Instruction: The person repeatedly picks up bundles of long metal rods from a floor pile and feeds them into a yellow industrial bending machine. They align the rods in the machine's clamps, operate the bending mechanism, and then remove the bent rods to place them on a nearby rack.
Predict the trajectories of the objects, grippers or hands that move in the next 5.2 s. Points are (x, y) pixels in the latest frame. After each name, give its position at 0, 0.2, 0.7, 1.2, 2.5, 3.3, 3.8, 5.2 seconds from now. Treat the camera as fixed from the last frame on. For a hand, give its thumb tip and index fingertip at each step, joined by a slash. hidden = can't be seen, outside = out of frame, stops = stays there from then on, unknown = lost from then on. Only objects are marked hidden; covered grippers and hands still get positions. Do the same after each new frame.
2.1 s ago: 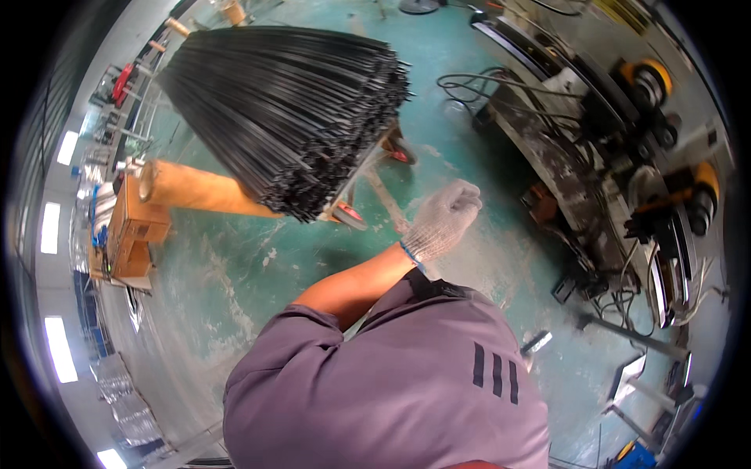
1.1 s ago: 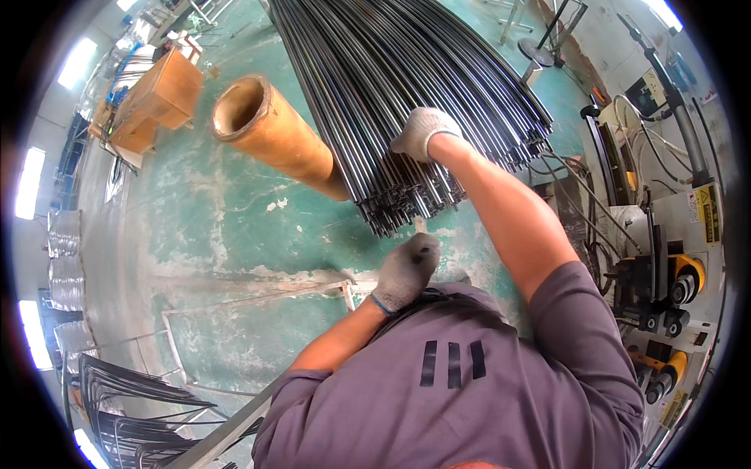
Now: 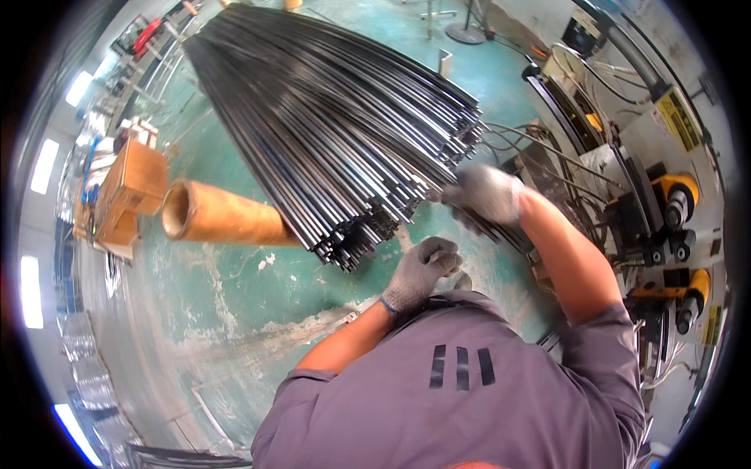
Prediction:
bundle of long black metal rods: (370, 138) (408, 150) (472, 241) (601, 281) (644, 252) (640, 249) (628, 214) (622, 269)
left hand: (451, 255)/(452, 251) (460, 212)/(474, 215) (507, 232)/(510, 235) (607, 203)/(608, 205) (588, 104)/(590, 112) (569, 93)/(573, 101) (594, 110)/(596, 124) (477, 5)/(488, 16)
right hand: (452, 204)/(460, 212) (552, 309)/(562, 300) (580, 385)/(584, 390) (608, 361)/(609, 346) (653, 287)/(651, 286) (656, 287)/(654, 289) (649, 316)/(648, 314) (554, 278)/(551, 286)

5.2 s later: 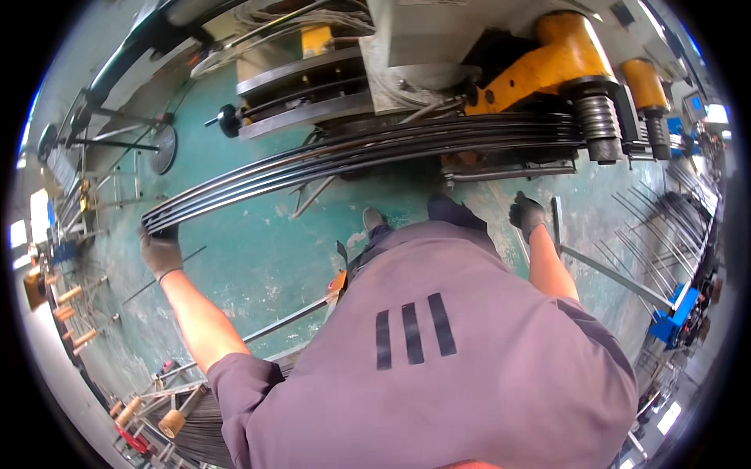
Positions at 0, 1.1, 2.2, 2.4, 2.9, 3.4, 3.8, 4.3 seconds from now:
bundle of long black metal rods: (540, 129) (504, 132) (594, 130) (603, 134) (621, 140) stops
left hand: (140, 227)/(153, 209) (365, 189)/(354, 179) (223, 101)/(251, 70) outside unknown
right hand: (505, 216)/(508, 215) (522, 202)/(519, 208) (610, 105)/(605, 103) (608, 103)/(602, 101) (605, 102)/(596, 97) stops

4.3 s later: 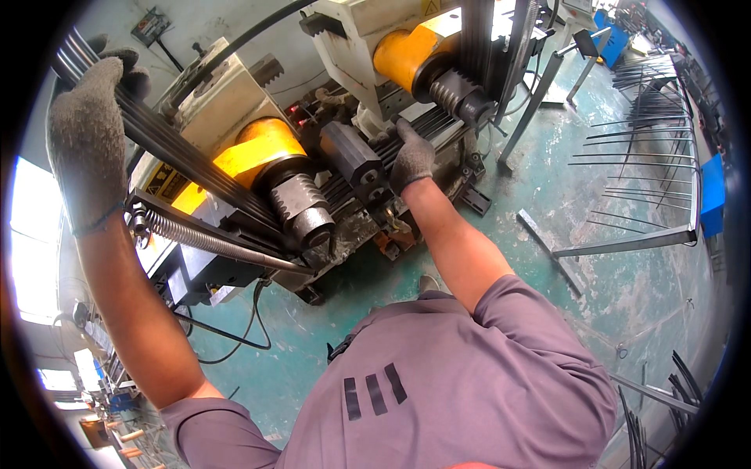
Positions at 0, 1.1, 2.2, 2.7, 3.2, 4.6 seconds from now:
bundle of long black metal rods: (373, 170) (383, 169) (407, 178) (642, 259) (678, 233) hidden
left hand: (122, 76)/(121, 55) (129, 132)/(130, 104) (89, 222)/(93, 193) (320, 340)/(318, 314) (548, 290)/(545, 283) (454, 455)/(451, 451)
right hand: (403, 119)/(392, 124) (398, 136)/(392, 140) (405, 145)/(395, 153) (636, 232)/(628, 235) (677, 225)/(679, 230) outside

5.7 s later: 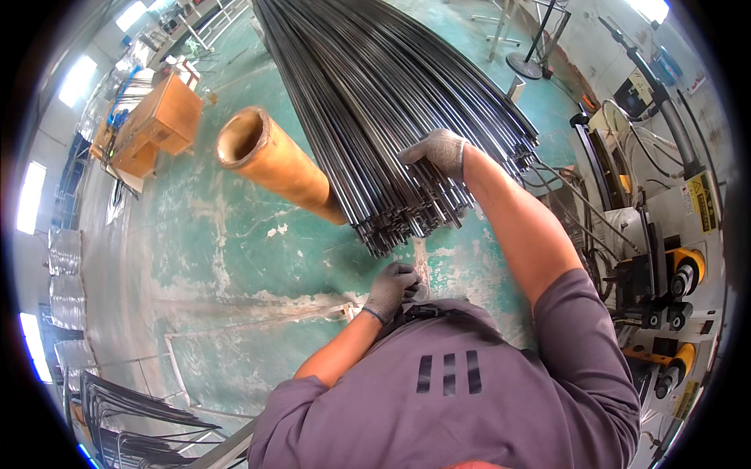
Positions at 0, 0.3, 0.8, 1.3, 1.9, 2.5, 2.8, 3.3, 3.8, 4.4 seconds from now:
bundle of long black metal rods: (370, 88) (372, 86) (421, 159) (438, 246) (531, 276) (588, 285) (612, 302) (613, 318) (612, 317) (597, 304)
left hand: (415, 277)/(417, 274) (435, 285)/(436, 278) (465, 204)/(472, 213) (499, 247)/(501, 250) (609, 249)/(610, 249) (620, 145)/(623, 151) (628, 161)/(631, 171) (620, 148)/(623, 159) (624, 153)/(628, 163) (630, 182)/(628, 187)
right hand: (402, 156)/(404, 160) (404, 149)/(410, 162) (559, 333)/(559, 338) (536, 375)/(540, 374) (584, 404)/(589, 385) (623, 387)/(620, 379) (648, 348)/(645, 347) (647, 365)/(644, 364) (648, 366)/(644, 365) (630, 361)/(631, 359)

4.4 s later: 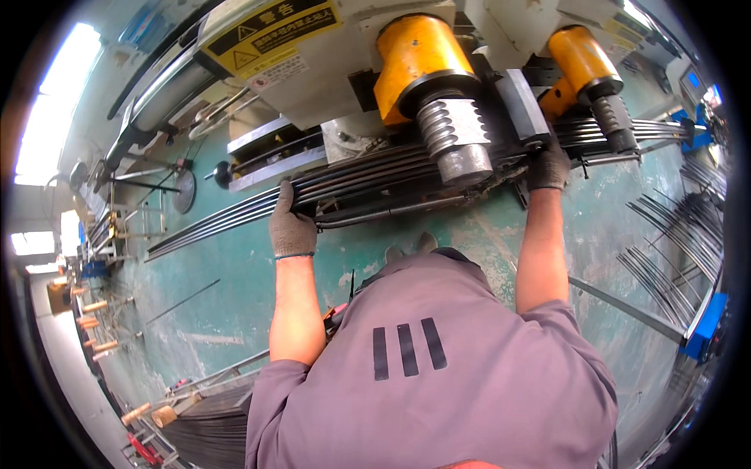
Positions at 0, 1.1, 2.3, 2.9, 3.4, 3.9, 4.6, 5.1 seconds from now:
bundle of long black metal rods: (452, 158) (363, 179) (457, 201) (459, 142) (473, 127) (484, 136) (496, 125) (498, 124)
left hand: (284, 189)/(293, 180) (151, 252)/(160, 241) (295, 247)/(307, 239) (281, 232)/(295, 224) (205, 220)/(228, 200) (120, 134)/(141, 111) outside outside
right hand: (543, 133)/(538, 127) (504, 263)/(507, 256) (500, 225)/(503, 223) (509, 218)/(504, 220) (562, 105)/(549, 101) (548, 103)/(539, 98) stops

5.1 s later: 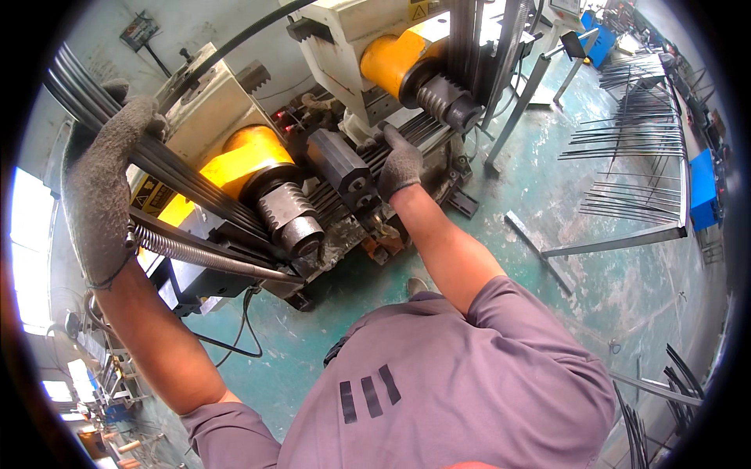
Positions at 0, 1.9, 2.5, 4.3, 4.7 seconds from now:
left hand: (140, 104)/(128, 93) (104, 153)/(106, 126) (112, 146)/(116, 126) (548, 277)/(540, 272) (478, 375)/(469, 371)
right hand: (386, 128)/(381, 127) (378, 148)/(374, 150) (379, 157)/(374, 151) (647, 185)/(647, 183) (531, 263)/(533, 256)

